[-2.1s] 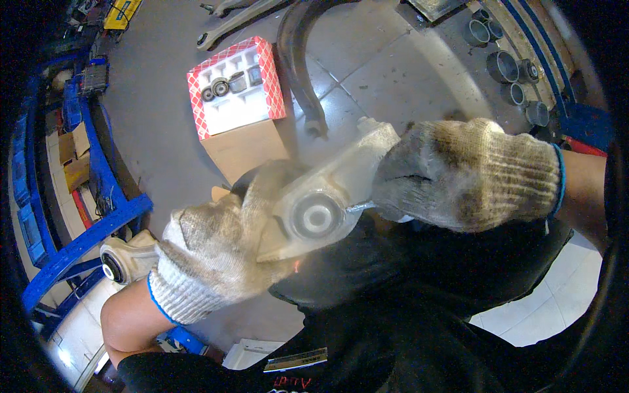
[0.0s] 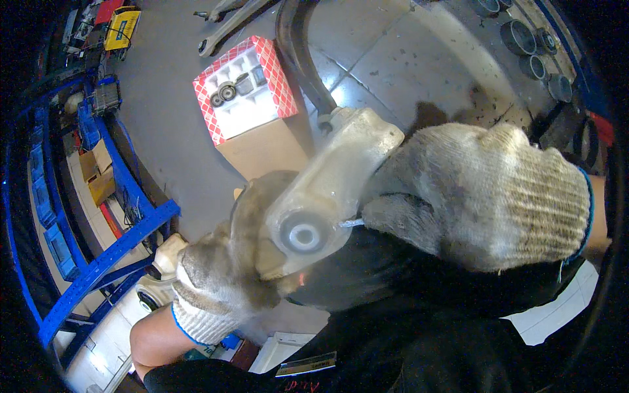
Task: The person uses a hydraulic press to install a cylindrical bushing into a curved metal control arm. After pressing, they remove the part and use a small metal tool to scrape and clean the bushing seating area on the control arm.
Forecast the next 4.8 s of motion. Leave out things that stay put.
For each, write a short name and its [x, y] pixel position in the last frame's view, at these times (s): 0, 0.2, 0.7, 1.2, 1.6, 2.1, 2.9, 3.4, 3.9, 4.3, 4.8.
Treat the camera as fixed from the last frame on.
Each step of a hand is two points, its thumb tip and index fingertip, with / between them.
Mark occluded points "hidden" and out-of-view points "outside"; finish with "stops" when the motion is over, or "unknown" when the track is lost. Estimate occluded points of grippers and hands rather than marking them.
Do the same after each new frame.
curved metal control arm with bushing: [304, 234] [292, 225] [298, 219] [292, 223] [294, 219] [289, 210] [278, 212] [280, 216] [285, 216] stops
small metal scraping tool: [356, 223] [347, 214] [354, 209] [354, 214] [352, 212] [345, 199] [344, 210] [337, 199] [347, 203] stops
left hand: [296, 273]/[252, 184] [296, 271]/[247, 188] [308, 266]/[256, 183] [303, 264]/[249, 187] [303, 262]/[249, 185] [297, 250]/[242, 174] [293, 256]/[242, 180] [297, 260]/[241, 185] [303, 264]/[247, 184] [300, 266]/[246, 185] [303, 265]/[248, 180]
right hand: [375, 224]/[369, 203] [381, 214]/[377, 195] [389, 239]/[375, 206] [379, 230]/[376, 198] [377, 210]/[372, 184] [387, 217]/[368, 192] [387, 222]/[367, 203] [360, 215]/[356, 196] [362, 208]/[381, 203] [376, 214]/[367, 196] [360, 211]/[359, 197]

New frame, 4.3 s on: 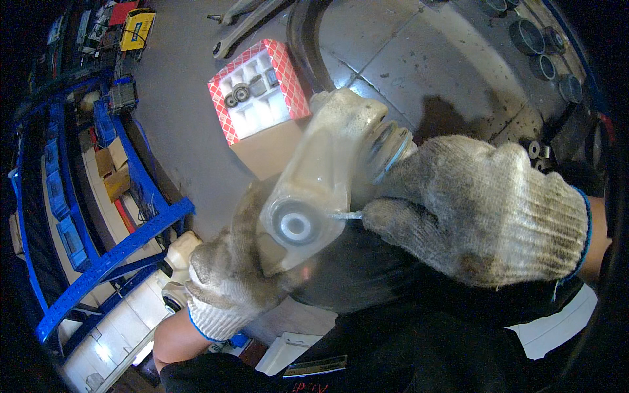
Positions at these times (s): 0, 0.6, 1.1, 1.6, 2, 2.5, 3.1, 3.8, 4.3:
curved metal control arm with bushing: [294, 224] [294, 225] [290, 214] [294, 214] [289, 233] [295, 241] [300, 236] [306, 247] [303, 252]
small metal scraping tool: [354, 215] [354, 215] [350, 203] [353, 282] [354, 218] [346, 224] [344, 224] [354, 235] [353, 240]
left hand: [308, 271]/[254, 188] [310, 271]/[257, 183] [306, 263]/[251, 188] [313, 269]/[259, 190] [307, 275]/[256, 193] [300, 278]/[256, 193] [289, 283]/[258, 204] [289, 286]/[271, 194] [293, 287]/[274, 211]
right hand: [384, 223]/[377, 204] [368, 220]/[368, 205] [390, 209]/[385, 194] [389, 236]/[382, 211] [399, 196]/[392, 172] [396, 197]/[387, 173] [389, 173]/[373, 157] [389, 202]/[372, 177] [387, 206]/[370, 179]

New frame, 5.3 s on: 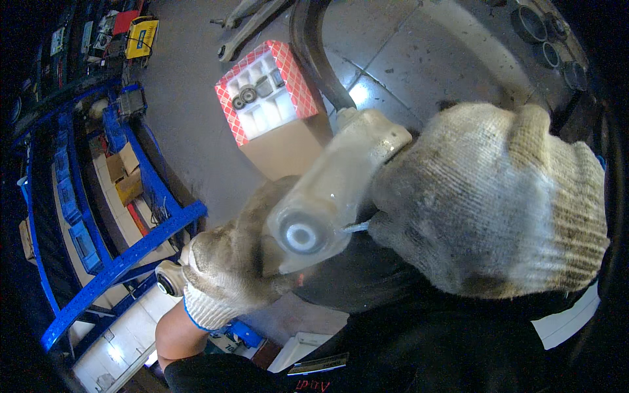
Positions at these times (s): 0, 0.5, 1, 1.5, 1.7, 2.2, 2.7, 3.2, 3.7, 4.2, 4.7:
curved metal control arm with bushing: [301, 235] [298, 228] [302, 222] [308, 223] [309, 222] [304, 224] [284, 202] [280, 211] [285, 217] [304, 223] [314, 222]
small metal scraping tool: [361, 227] [352, 215] [347, 211] [360, 210] [360, 210] [355, 213] [393, 236] [441, 231] [464, 226] [373, 253] [363, 252]
left hand: [303, 272]/[274, 184] [304, 269]/[267, 182] [301, 264]/[270, 178] [304, 270]/[274, 180] [308, 267]/[278, 172] [294, 274]/[265, 185] [296, 273]/[260, 189] [277, 287]/[258, 201] [283, 302]/[261, 201] [295, 297]/[269, 202] [307, 291]/[267, 202]
right hand: [423, 201]/[402, 157] [420, 182]/[387, 182] [414, 147]/[382, 171] [427, 148]/[388, 169] [437, 153]/[402, 171] [442, 170]/[404, 189] [414, 226]/[405, 196] [508, 92]/[520, 63] [505, 88]/[517, 52] [390, 306]/[333, 290] [452, 284]/[384, 250]

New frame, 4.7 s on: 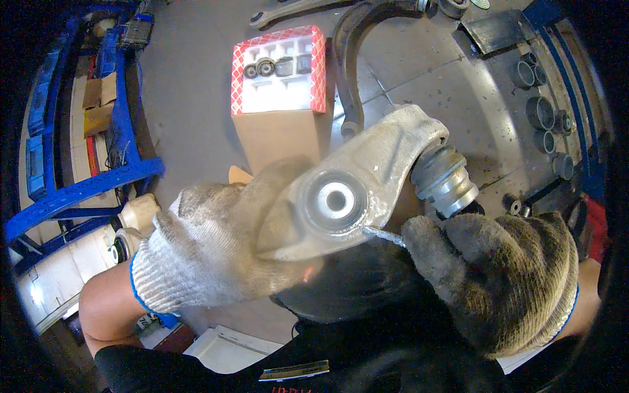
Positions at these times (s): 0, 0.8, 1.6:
curved metal control arm with bushing: [334, 200] [310, 140] [315, 154]
small metal scraping tool: [388, 237] [360, 162] [385, 174]
left hand: [302, 273]/[290, 167] [300, 217]/[274, 144] [312, 226]/[275, 143]
right hand: [458, 276]/[418, 234] [419, 213]/[398, 159] [437, 201]/[403, 158]

